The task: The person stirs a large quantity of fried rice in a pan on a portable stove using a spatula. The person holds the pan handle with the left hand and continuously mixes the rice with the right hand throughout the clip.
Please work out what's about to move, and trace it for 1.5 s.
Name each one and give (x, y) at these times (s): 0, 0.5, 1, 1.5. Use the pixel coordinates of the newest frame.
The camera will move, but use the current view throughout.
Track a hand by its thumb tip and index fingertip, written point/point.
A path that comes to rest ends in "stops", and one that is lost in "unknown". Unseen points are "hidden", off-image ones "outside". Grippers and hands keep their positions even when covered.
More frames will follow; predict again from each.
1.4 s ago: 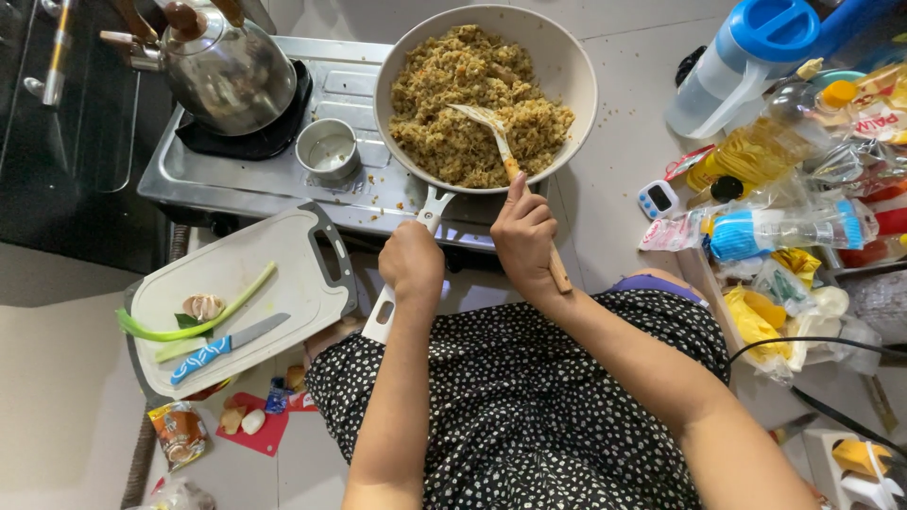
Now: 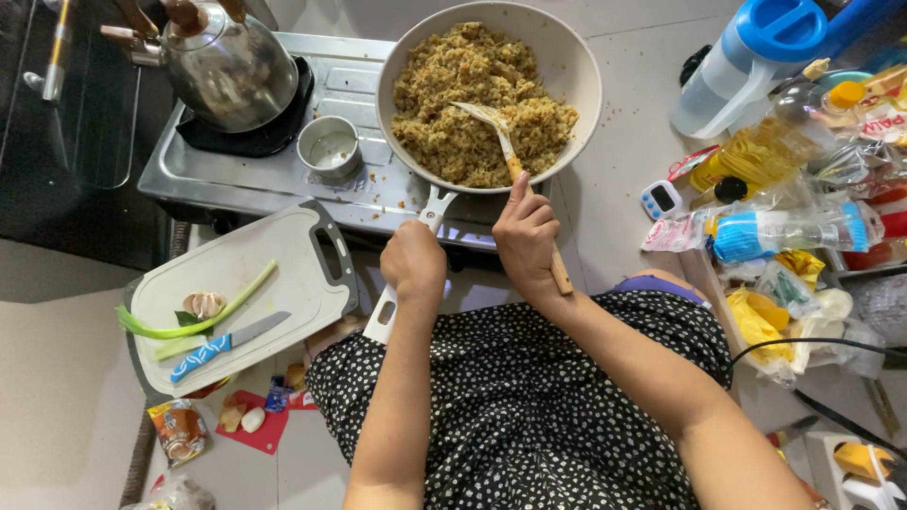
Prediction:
wooden-handled spatula: (512, 163) (513, 163) (514, 163) (543, 143)
right hand: (532, 200)/(524, 175) (531, 199)/(525, 174) (534, 201)/(527, 177) (558, 181)/(558, 152)

